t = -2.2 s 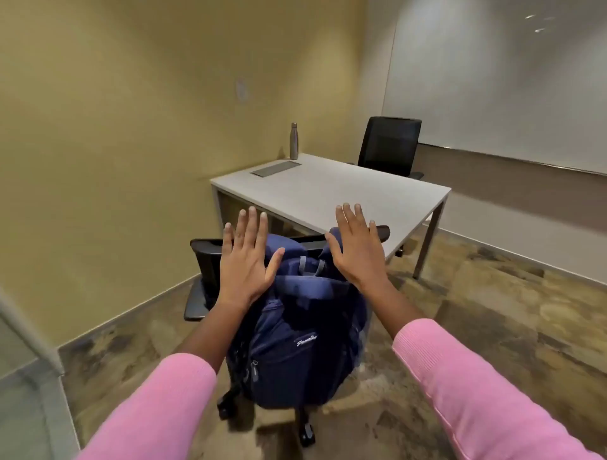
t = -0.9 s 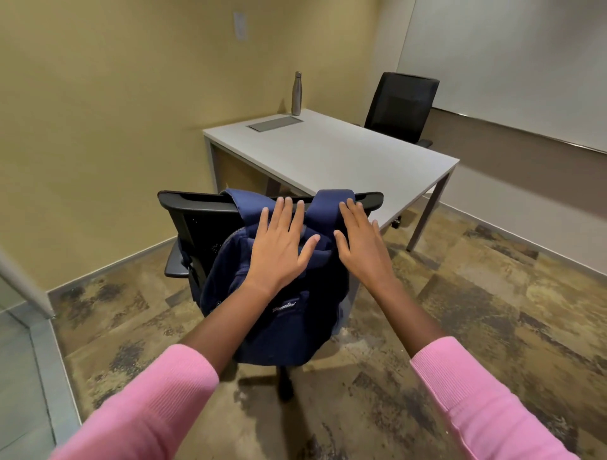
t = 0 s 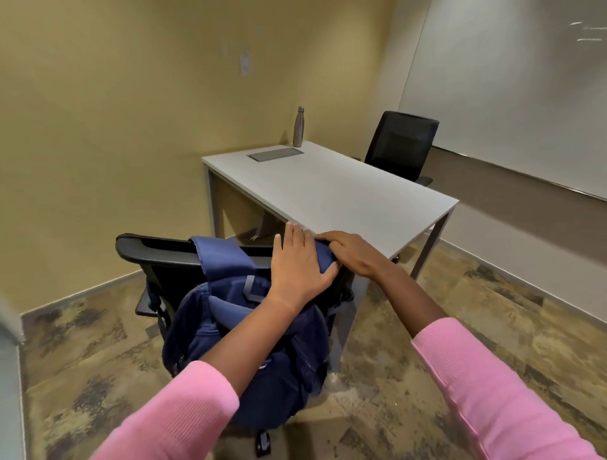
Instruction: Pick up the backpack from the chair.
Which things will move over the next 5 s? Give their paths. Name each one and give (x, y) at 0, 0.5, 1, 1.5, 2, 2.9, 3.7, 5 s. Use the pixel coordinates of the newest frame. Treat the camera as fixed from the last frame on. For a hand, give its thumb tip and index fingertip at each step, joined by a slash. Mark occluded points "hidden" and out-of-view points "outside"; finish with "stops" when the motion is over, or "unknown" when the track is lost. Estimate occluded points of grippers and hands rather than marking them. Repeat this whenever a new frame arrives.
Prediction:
navy blue backpack: (256, 346) (266, 348) (278, 344) (279, 355) (259, 361) (207, 391) (211, 385) (196, 392)
left hand: (336, 258)/(306, 226) (337, 254)/(309, 242) (348, 268)/(314, 237) (350, 284)/(321, 259) (343, 296)/(327, 249) (203, 395)/(239, 348) (240, 344)/(241, 331) (111, 228)/(132, 235)
right hand: (330, 242)/(313, 235) (303, 227)/(301, 253) (338, 210)/(348, 233) (376, 245)/(360, 235) (298, 353)/(323, 307) (255, 379)/(261, 371) (263, 369)/(275, 340) (244, 327)/(239, 313)

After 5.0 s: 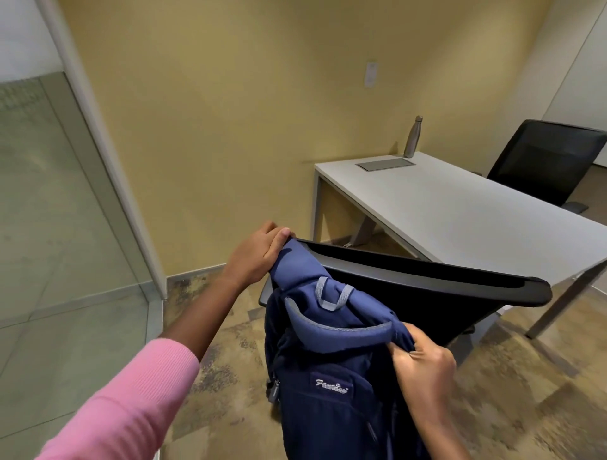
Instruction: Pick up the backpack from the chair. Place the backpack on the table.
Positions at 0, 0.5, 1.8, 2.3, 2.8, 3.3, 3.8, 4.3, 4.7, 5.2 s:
navy blue backpack: (334, 394) (310, 393) (172, 236) (189, 195) (215, 171) (258, 155) (309, 147) (339, 127) (352, 123) (353, 132)
left hand: (285, 228)/(294, 236) (226, 317)/(238, 302) (86, 165)/(88, 153) (125, 128)/(125, 124) (164, 118)/(163, 113) (217, 112)/(216, 108) (274, 103)/(275, 93) (306, 91)/(307, 81) (321, 90)/(322, 80) (331, 100)/(330, 91)
right hand: (389, 345)/(387, 329) (352, 313)/(345, 302) (203, 222)/(243, 207) (221, 167)/(232, 167) (242, 142)/(256, 145) (267, 124)/(271, 130) (314, 111)/(317, 118) (344, 96)/(349, 102) (360, 94)/(364, 100) (367, 103)/(372, 106)

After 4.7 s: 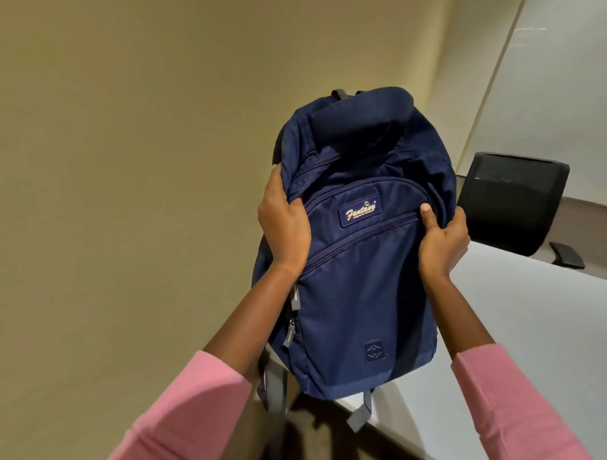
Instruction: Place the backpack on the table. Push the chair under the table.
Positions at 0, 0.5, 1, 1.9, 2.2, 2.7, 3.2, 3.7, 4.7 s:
navy blue backpack: (358, 248) (334, 238) (330, 252) (323, 254) (321, 252) (330, 261) stops
left hand: (288, 202)/(282, 165) (296, 205)/(283, 180) (300, 221)/(284, 195) (370, 349)/(345, 309) (366, 338)/(337, 306) (359, 333)/(341, 303) (390, 414)/(378, 369) outside unknown
right hand: (428, 202)/(434, 213) (377, 192)/(382, 194) (365, 206)/(368, 208) (365, 301)/(371, 285) (357, 299)/(365, 284) (357, 315)/(366, 297) (404, 408)/(417, 379) outside unknown

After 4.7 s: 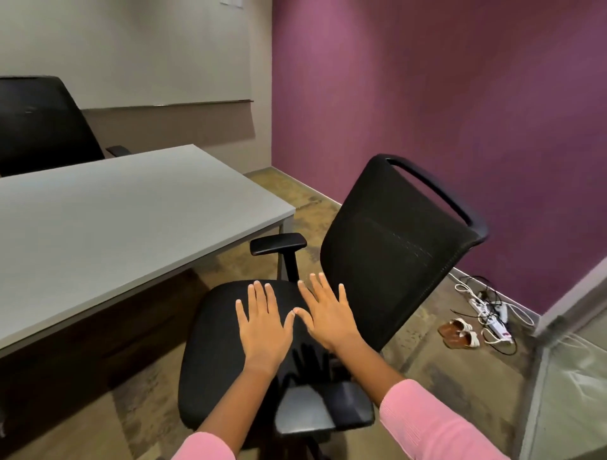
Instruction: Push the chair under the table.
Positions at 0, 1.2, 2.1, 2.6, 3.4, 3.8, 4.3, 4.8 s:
black office chair: (365, 289) (412, 241) (418, 237) (431, 219) (416, 225) (387, 242) (343, 262) (281, 274)
left hand: (292, 306)/(265, 279) (404, 187)/(372, 177) (395, 190)/(372, 191) (438, 183)/(417, 198) (429, 188)/(397, 207) (379, 209)/(348, 221) (304, 230)/(282, 235) (220, 242)/(189, 247)
right hand: (296, 306)/(301, 277) (398, 179)/(380, 171) (406, 179)/(385, 192) (441, 172)/(400, 180) (438, 189)/(387, 187) (408, 204)/(355, 197) (355, 222)/(303, 209) (278, 242)/(234, 222)

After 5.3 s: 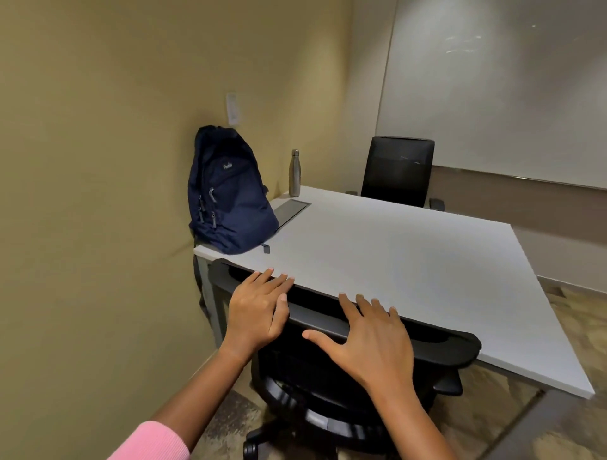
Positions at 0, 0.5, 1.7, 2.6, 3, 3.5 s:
black office chair: (327, 379) (270, 347) (286, 297) (296, 281) (285, 282) (280, 286)
left hand: (283, 290)/(290, 285) (256, 275)/(270, 264) (281, 244)/(285, 237) (290, 225)/(292, 224) (293, 230)/(296, 220) (293, 238)/(295, 220)
right hand: (306, 332)/(343, 288) (260, 309)/(315, 290) (291, 265)/(329, 240) (297, 247)/(335, 226) stops

